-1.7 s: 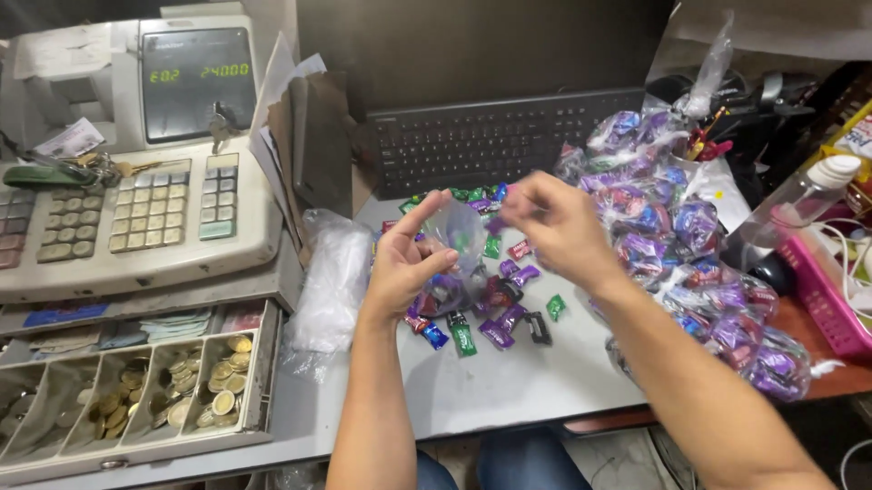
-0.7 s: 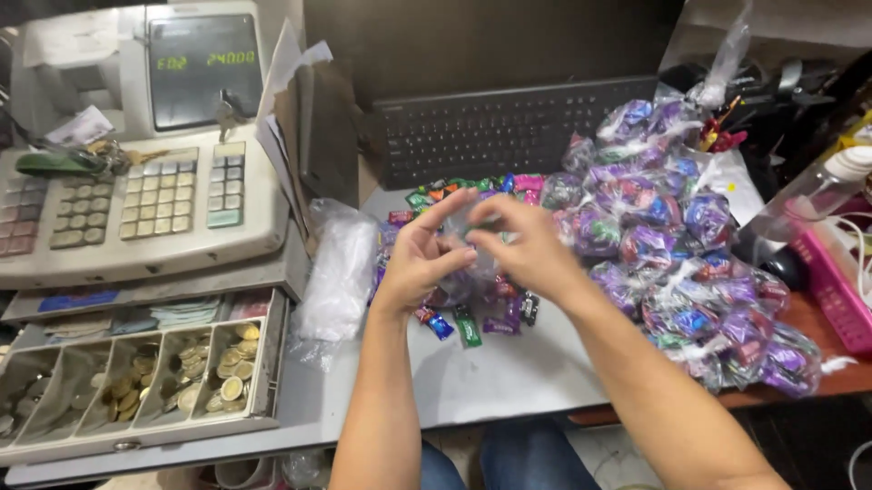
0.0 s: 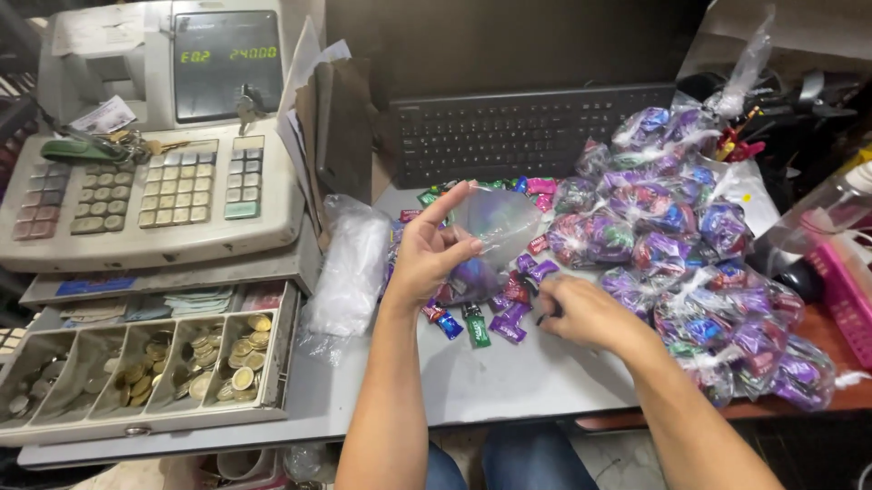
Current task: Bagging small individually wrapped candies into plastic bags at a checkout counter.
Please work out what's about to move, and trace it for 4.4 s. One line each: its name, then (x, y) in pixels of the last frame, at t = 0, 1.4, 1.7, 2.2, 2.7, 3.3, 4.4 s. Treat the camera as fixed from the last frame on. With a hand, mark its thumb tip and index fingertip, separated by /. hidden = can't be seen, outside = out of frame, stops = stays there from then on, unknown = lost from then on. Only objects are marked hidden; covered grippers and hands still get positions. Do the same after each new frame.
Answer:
clear plastic candy bag: (485, 248) (484, 251) (477, 257) (517, 231) (430, 206) (436, 211) (488, 254)
left hand: (483, 249)/(462, 182) (486, 251)/(469, 183) (493, 240)/(474, 183) (447, 214)/(506, 237) (443, 210)/(464, 208) (465, 218)/(468, 229) (477, 233)/(487, 228)
right hand: (546, 330)/(548, 314) (505, 212)/(494, 194) (489, 258)/(473, 247) (458, 243)/(470, 257) (492, 230)/(483, 244) (482, 251)/(476, 254) (486, 240)/(502, 224)

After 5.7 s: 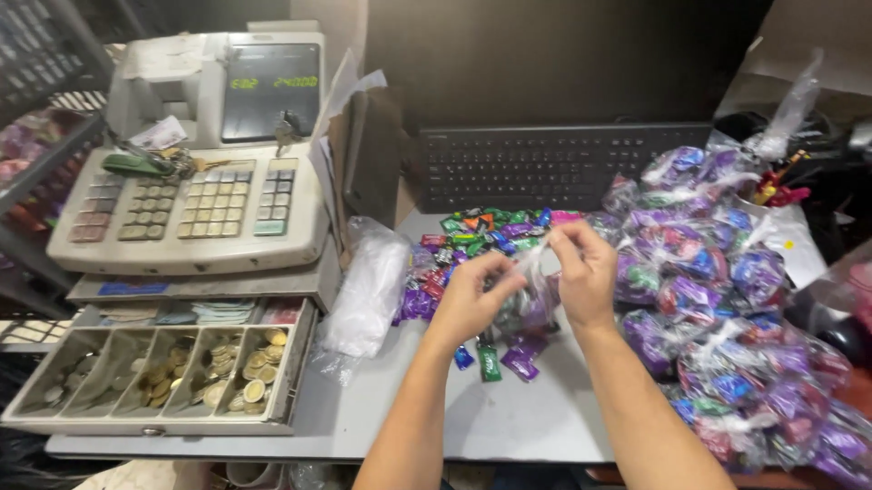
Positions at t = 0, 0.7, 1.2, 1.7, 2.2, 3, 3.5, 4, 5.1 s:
clear plastic candy bag: hidden hidden hidden hidden (375, 307) (474, 321) (464, 277) (470, 268) (469, 269)
left hand: (525, 283)/(517, 281) (672, 304)/(674, 244) (557, 314)/(569, 306) (334, 351)/(343, 333) (363, 349)/(382, 320) (417, 288)/(400, 266) (432, 251)/(406, 236) (421, 254)/(397, 244) (429, 274)/(457, 269)
right hand: (554, 234)/(546, 241) (680, 245)/(683, 223) (566, 297)/(561, 269) (379, 333)/(356, 318) (383, 307)/(380, 306) (495, 245)/(496, 237) (494, 287)/(497, 255) (536, 242)/(550, 222) (493, 232)/(503, 211)

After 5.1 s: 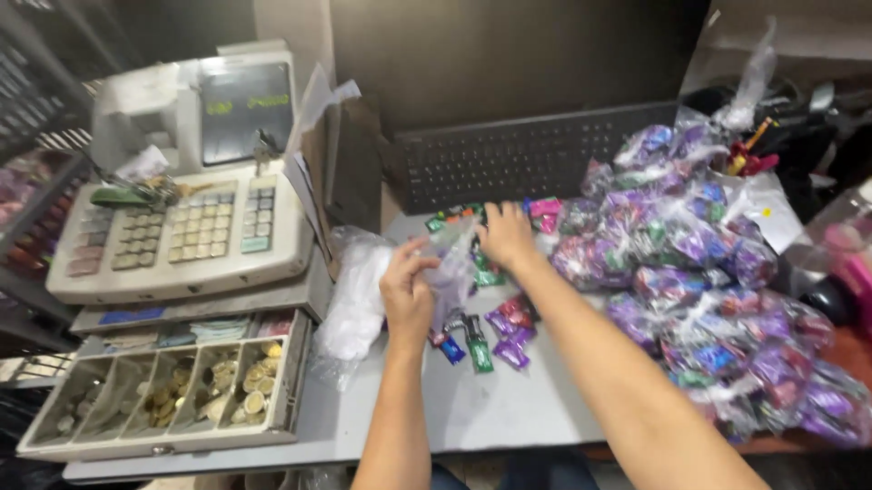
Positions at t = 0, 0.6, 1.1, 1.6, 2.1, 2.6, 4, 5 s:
clear plastic candy bag: (451, 265) (468, 262) (412, 227) (420, 226) (453, 249) (473, 257) stops
orange wrapped candy: (459, 214) hidden hidden (490, 200) (556, 208) stops
left hand: (413, 274)/(440, 267) (447, 254)/(451, 232) (398, 233)/(362, 200) (394, 217)/(364, 183) (435, 243)/(418, 200) (459, 258)/(446, 204) (459, 258)/(447, 203) (467, 260)/(456, 206)
right hand: (478, 228)/(487, 206) (517, 194)/(508, 178) (457, 222)/(438, 207) (487, 213)/(484, 200) (524, 244)/(518, 242) (511, 216)/(509, 188) (535, 251)/(528, 246) (509, 212)/(534, 204)

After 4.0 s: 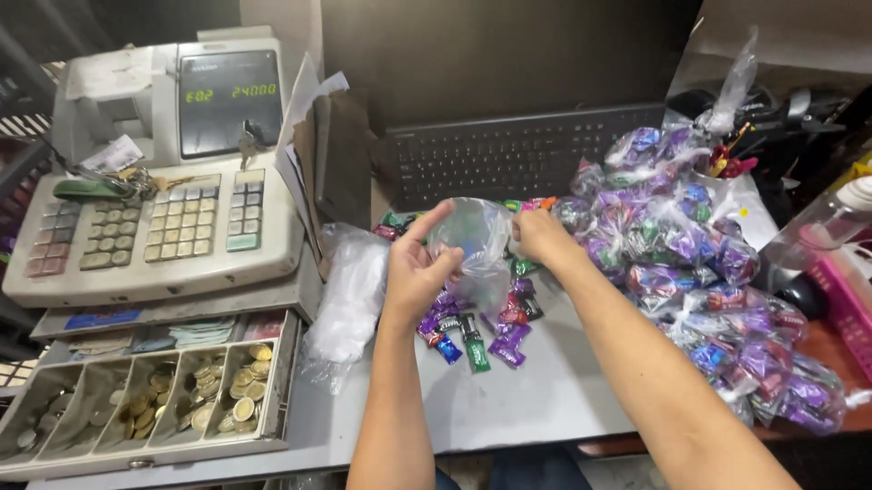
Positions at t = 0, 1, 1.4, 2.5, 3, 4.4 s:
right hand: (524, 248)/(517, 243) (507, 210)/(532, 201) (487, 213)/(482, 209) (510, 252)/(508, 252) (507, 206)/(504, 189) (494, 268)/(490, 251)

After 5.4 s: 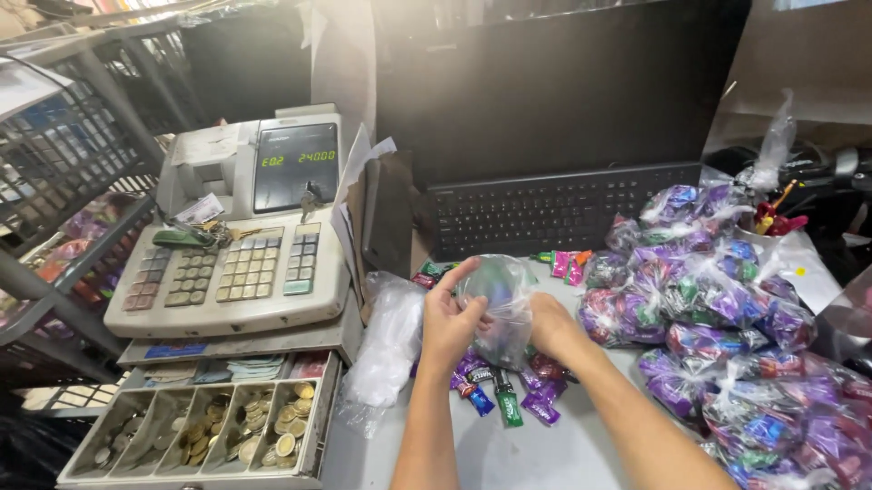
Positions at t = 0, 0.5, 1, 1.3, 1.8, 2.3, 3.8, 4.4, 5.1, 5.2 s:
green wrapped candy: hidden hidden hidden hidden hidden hidden hidden (533, 352) (534, 328) (536, 328)
left hand: (484, 301)/(474, 251) (487, 303)/(480, 253) (481, 300)/(471, 253) (483, 298)/(474, 251) (483, 299)/(473, 253) (496, 304)/(490, 254) (471, 288)/(462, 252) (483, 298)/(479, 260) (470, 295)/(462, 257) (473, 293)/(464, 257)
right hand: (506, 329)/(505, 328) (515, 279)/(510, 270) (553, 334)/(541, 328) (541, 265)/(545, 248) (549, 370)/(540, 347) (524, 288)/(531, 270) (519, 331)/(506, 295) (526, 277)/(532, 273) (539, 345)/(533, 328) (553, 327)/(542, 321)

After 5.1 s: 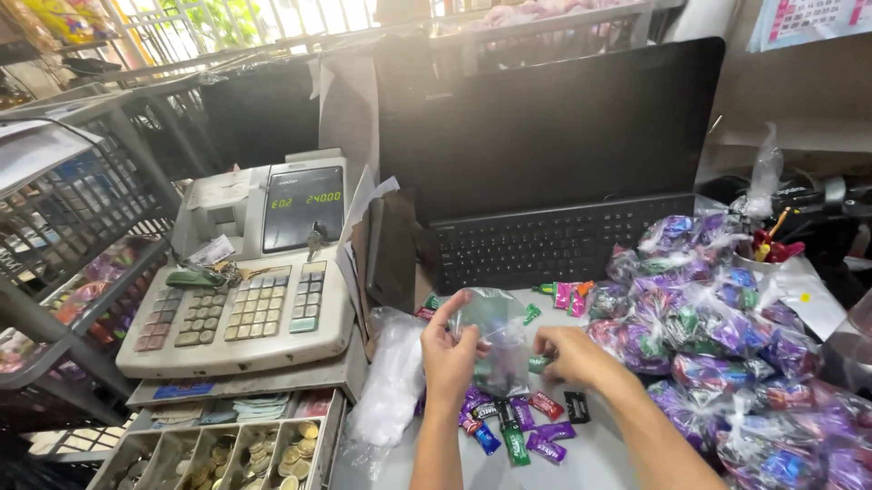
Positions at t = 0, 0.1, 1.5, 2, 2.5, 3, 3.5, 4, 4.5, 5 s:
black wrapped candy: (576, 406) (576, 406) (576, 406) (515, 315) hidden hidden hidden hidden hidden hidden
red wrapped candy: hidden hidden (537, 348) hidden hidden hidden hidden (567, 307) hidden hidden
left hand: (474, 331)/(465, 294) (477, 329)/(468, 293) (485, 336)/(474, 290) (493, 337)/(480, 294) (493, 337)/(483, 293) (485, 335)/(470, 291) (482, 336)/(465, 291) (483, 336)/(467, 292) (477, 331)/(458, 291) (482, 336)/(463, 292)
right hand: (546, 380)/(539, 363) (559, 361)/(548, 355) (569, 391)/(567, 363) (515, 326)/(514, 315) (511, 331)/(508, 317) (550, 321)/(553, 318) (531, 339)/(519, 327) (541, 301)/(545, 288) (524, 364)/(528, 357) (547, 416)/(552, 388)

